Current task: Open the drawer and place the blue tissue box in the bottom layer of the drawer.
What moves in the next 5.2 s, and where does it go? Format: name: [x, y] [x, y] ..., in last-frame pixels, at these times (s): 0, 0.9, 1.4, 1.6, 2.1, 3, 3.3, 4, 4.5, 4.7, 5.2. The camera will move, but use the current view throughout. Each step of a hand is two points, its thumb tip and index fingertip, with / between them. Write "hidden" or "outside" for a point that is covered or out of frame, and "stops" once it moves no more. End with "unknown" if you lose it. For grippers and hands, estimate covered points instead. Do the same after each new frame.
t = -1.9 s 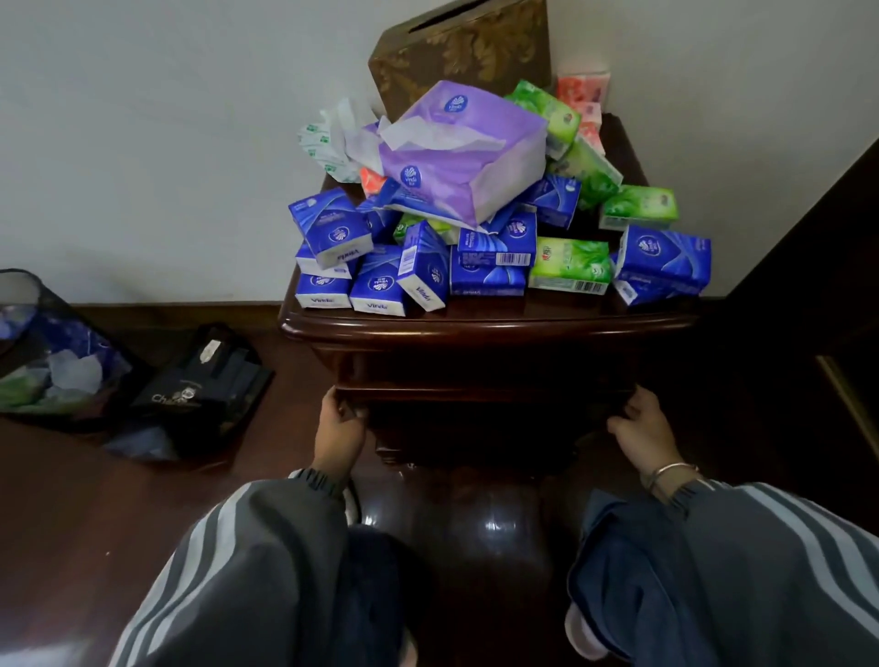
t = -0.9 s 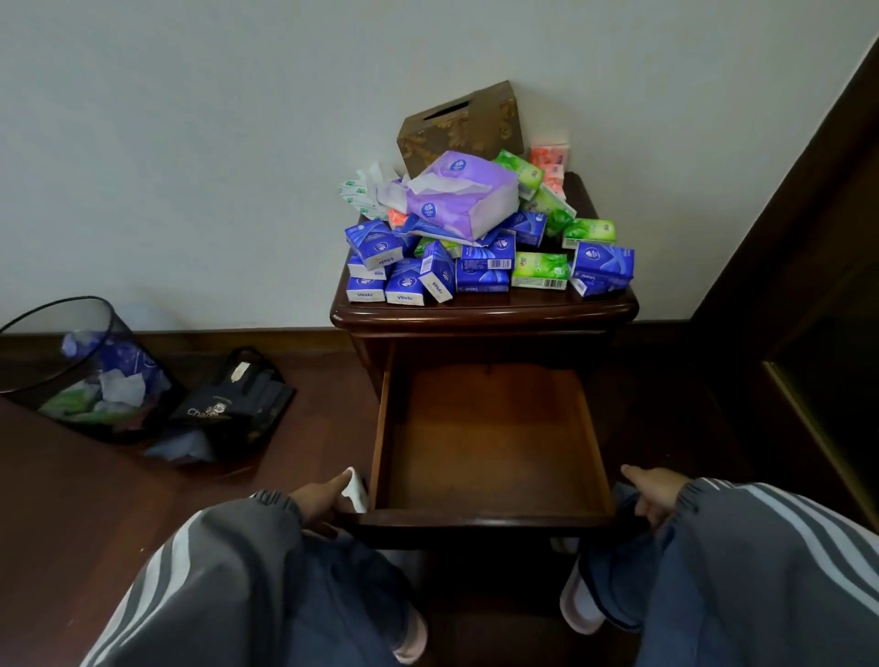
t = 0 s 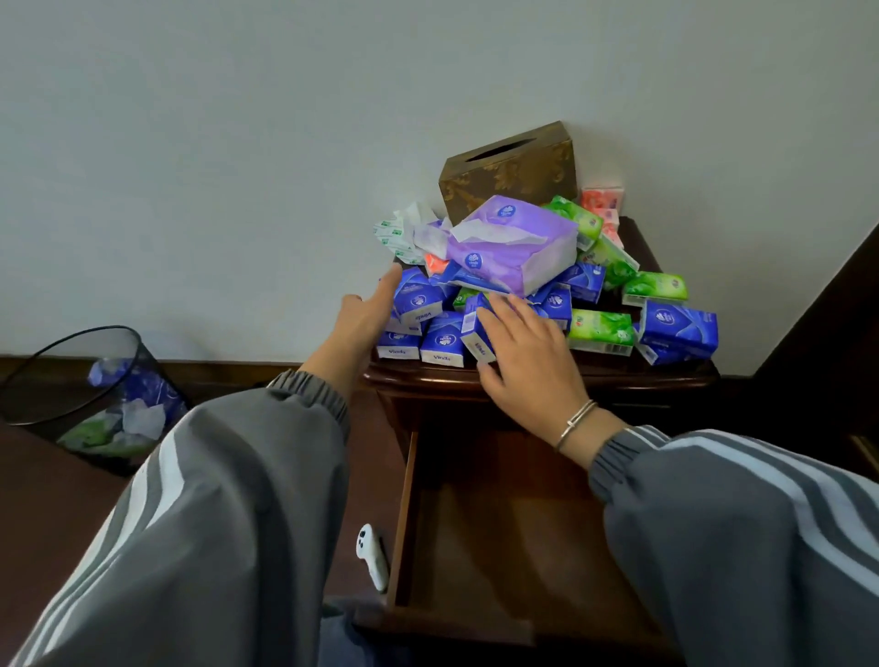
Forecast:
pair of blue tissue packs: [409, 311] [409, 316] [341, 333] [316, 357] [315, 370] [311, 415] [336, 483] [324, 485] [335, 482] [350, 484] [418, 518]
pair of blue tissue packs: [460, 334] [460, 334] [460, 334] [460, 334] [429, 337] [389, 350] [462, 533] [446, 572] [444, 578] [442, 587] [442, 588]
left hand: [400, 264]/[372, 303] [428, 313]/[397, 306] [358, 324]/[365, 327] [333, 349]/[341, 349] [333, 363]/[340, 361] [330, 407]/[343, 402] [353, 472]/[359, 469] [341, 472]/[343, 470] [351, 472]/[352, 470] [365, 476]/[369, 471] [426, 521]/[435, 503]
right hand: [480, 359]/[481, 306] [472, 365]/[455, 319] [418, 361]/[422, 310] [375, 385]/[382, 329] [411, 387]/[390, 334] [408, 369]/[391, 352] [489, 573]/[462, 540] [469, 588]/[447, 549] [433, 536]/[438, 557] [432, 544]/[434, 564] [444, 496]/[439, 494]

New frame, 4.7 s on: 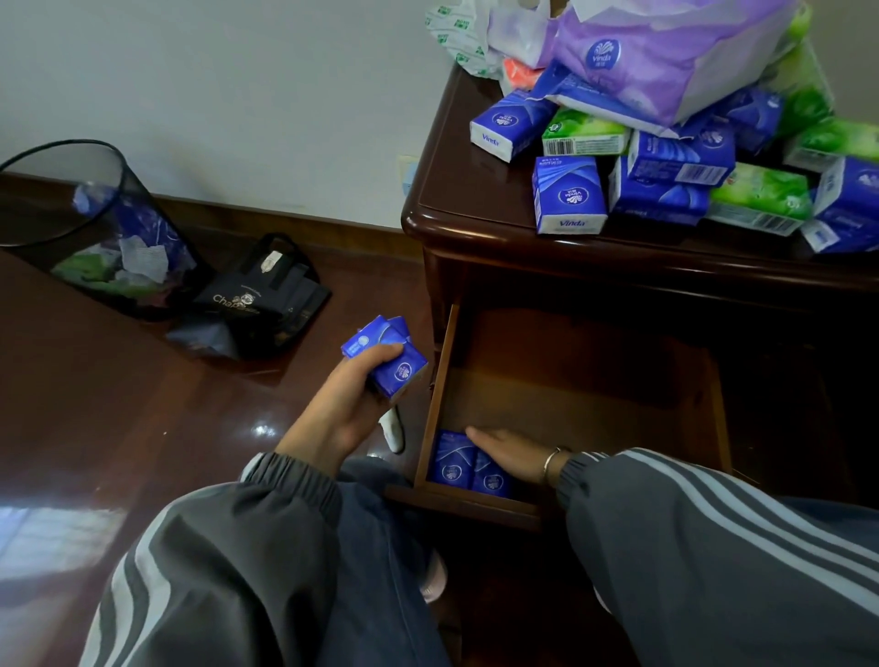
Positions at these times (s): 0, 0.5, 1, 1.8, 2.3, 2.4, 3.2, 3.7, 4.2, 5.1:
pair of blue tissue packs: [385, 355] [462, 400] [492, 430] [478, 457] stops
pair of blue tissue packs: [543, 162] [543, 162] [543, 162] [543, 162] [543, 162] [543, 162] [543, 162] [552, 165] [522, 187] [508, 124]
left hand: [404, 348]/[405, 342] [476, 406]/[482, 387] [476, 418]/[460, 374] [453, 430]/[460, 415] [452, 445]/[474, 419] [457, 427]/[480, 404] [726, 242]/[734, 195] [649, 196]/[595, 139] [565, 221]/[519, 161] [560, 156]/[510, 118]
right hand: [466, 424]/[462, 442] [494, 381]/[485, 378] [527, 432]/[528, 425] [505, 452]/[507, 425] [502, 465]/[510, 417] [514, 450]/[517, 409] [821, 250]/outside [819, 242]/[868, 184] [815, 231]/[857, 199] [802, 250]/[856, 203]

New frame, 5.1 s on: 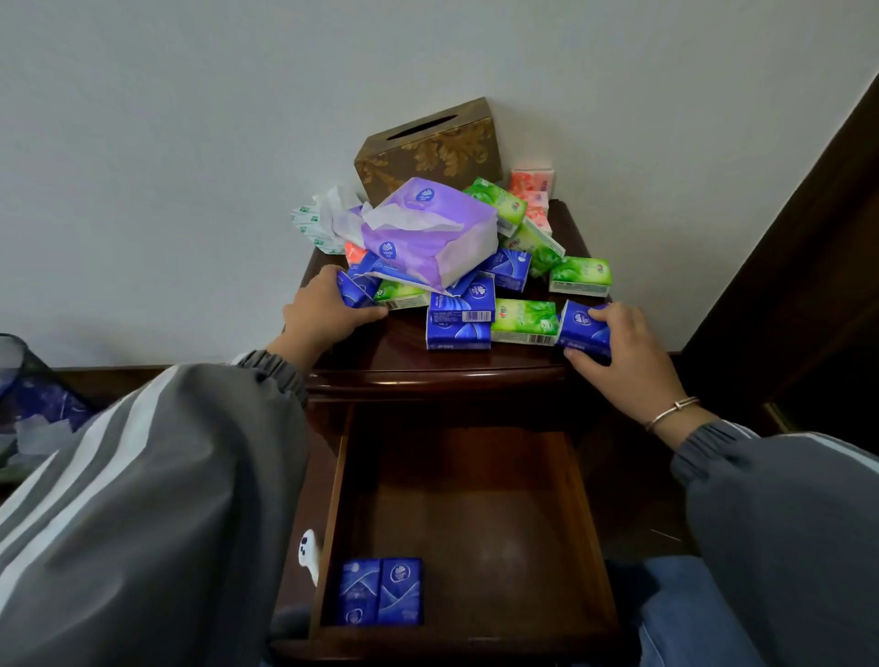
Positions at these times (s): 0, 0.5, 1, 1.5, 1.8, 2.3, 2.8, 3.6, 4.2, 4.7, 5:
pair of blue tissue packs: [585, 330] [613, 318] [591, 335] [558, 495] [460, 555] [454, 585] [439, 590] stops
pair of blue tissue packs: [356, 286] [341, 314] [339, 333] [334, 465] [337, 505] [340, 493] [352, 499] [422, 552] [488, 585] stops
left hand: [389, 310]/[349, 287] [351, 339]/[317, 315] [349, 359]/[317, 332] [362, 486]/[321, 454] [361, 525]/[326, 502] [359, 508]/[330, 490] [371, 510]/[340, 493] [456, 584]/[396, 504] [357, 552]/[335, 536] stops
right hand: [569, 353]/[591, 315] [599, 317]/[628, 276] [598, 371]/[592, 311] [534, 533]/[552, 453] [446, 589]/[474, 536] [443, 569]/[460, 568] [441, 573]/[453, 568] [409, 554]/[418, 527] [494, 560]/[484, 548] [490, 571]/[490, 554] [495, 592]/[490, 548]

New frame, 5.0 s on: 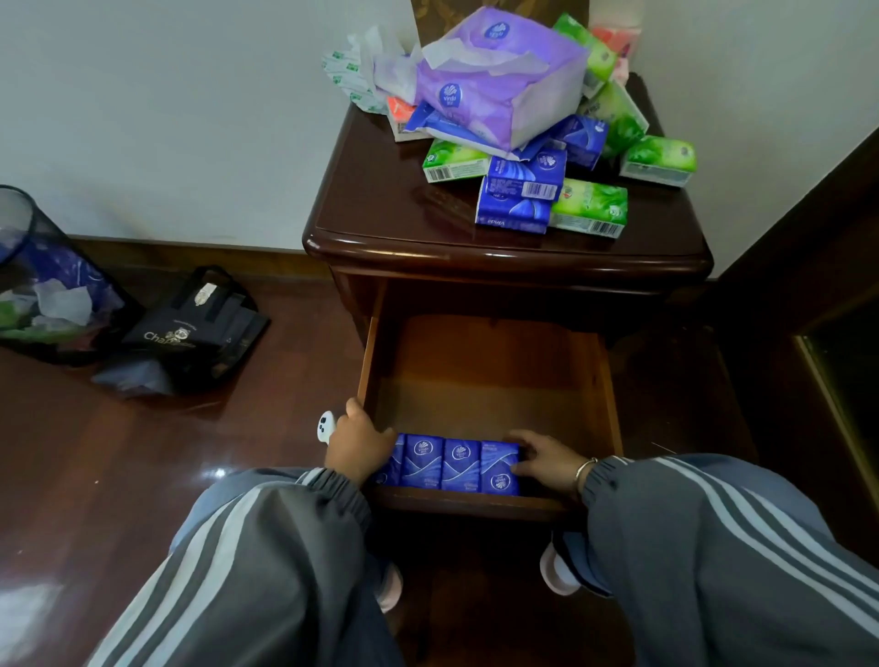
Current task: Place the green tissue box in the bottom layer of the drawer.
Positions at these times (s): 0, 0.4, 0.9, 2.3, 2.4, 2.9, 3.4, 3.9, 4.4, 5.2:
large purple tissue pack: [500, 78] [500, 78] [500, 78] [463, 107] [461, 107] [471, 103] [381, 58] [372, 165] [366, 168] [364, 166]
left hand: [390, 428]/[363, 409] [380, 386]/[359, 374] [463, 177]/[443, 176] [457, 127]/[446, 126] [463, 127]/[451, 130] [505, 126]/[477, 149] [397, 109]/[406, 95] [361, 183]/[373, 191] [311, 121]/[327, 148] [521, 233]/[527, 164]
right hand: [512, 473]/[508, 437] [544, 380]/[529, 361] [584, 250]/[603, 192] [583, 250]/[608, 194] stops

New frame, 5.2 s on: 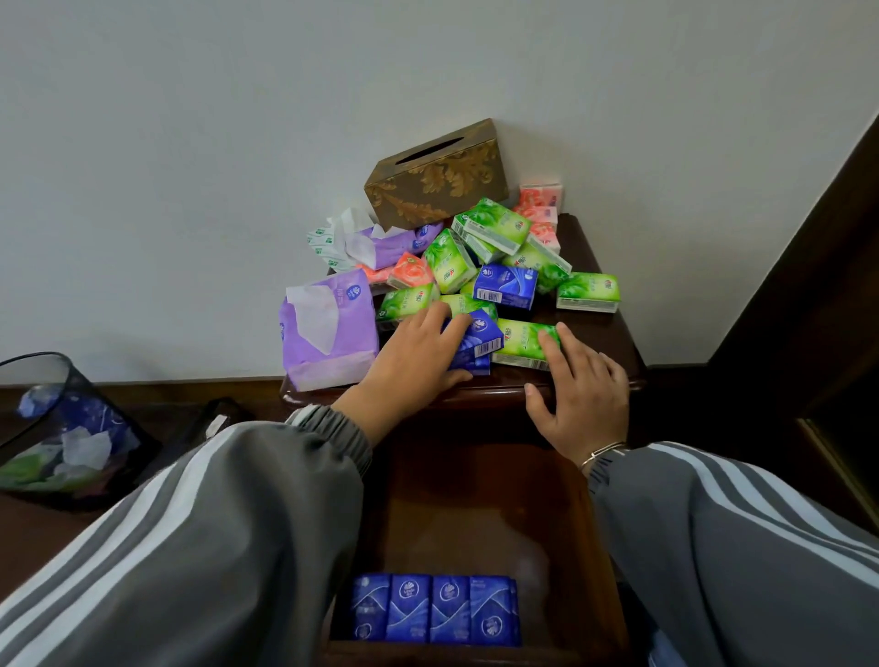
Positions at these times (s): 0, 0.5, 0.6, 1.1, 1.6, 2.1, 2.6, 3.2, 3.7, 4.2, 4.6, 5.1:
pair of blue tissue packs: [475, 341] [468, 345] [463, 345] [454, 345] stops
green tissue pack: [588, 292] [588, 292] [588, 292] [588, 292] [588, 292] [588, 295] [608, 309] [526, 326] [520, 325] [542, 310] [537, 325] [519, 327]
left hand: [471, 371]/[468, 313] [475, 365]/[457, 314] [471, 367]/[451, 302] [466, 368]/[433, 306] stops
right hand: [530, 380]/[546, 331] [530, 381]/[546, 331] [528, 381]/[546, 331] [530, 382]/[545, 332] [580, 336]/[583, 307] [581, 315]/[608, 289] [602, 336]/[633, 288] [549, 353]/[528, 301] [489, 316]/[529, 289] [541, 345]/[517, 262] [555, 320]/[505, 270] [513, 351]/[518, 291]

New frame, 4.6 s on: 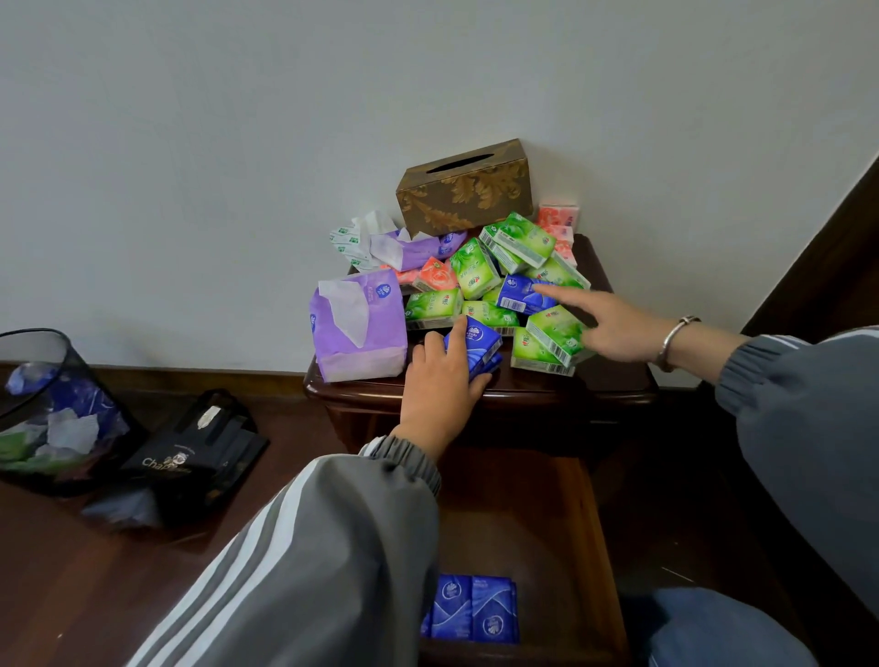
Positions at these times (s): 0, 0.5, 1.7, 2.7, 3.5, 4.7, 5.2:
pair of blue tissue packs: [479, 345] [478, 347] [514, 552] [559, 608] [562, 576] [540, 614] [540, 614]
green tissue pack: [559, 334] [541, 336] [662, 445] [664, 485] [659, 484] [636, 487] [576, 499]
green tissue pack: [538, 355] [539, 360] [626, 428] [631, 478] [627, 476] [606, 482] [550, 500]
left hand: [486, 368]/[454, 309] [486, 368]/[455, 309] [527, 576]/[489, 513] [568, 593]/[538, 553] [567, 587]/[527, 548] [544, 593]/[530, 577] [421, 524]/[419, 505]
right hand: [577, 331]/[532, 280] [535, 358]/[540, 302] [621, 437]/[658, 410] [631, 472]/[655, 464] [630, 469]/[653, 463] [610, 474]/[628, 467] [547, 491]/[568, 481]

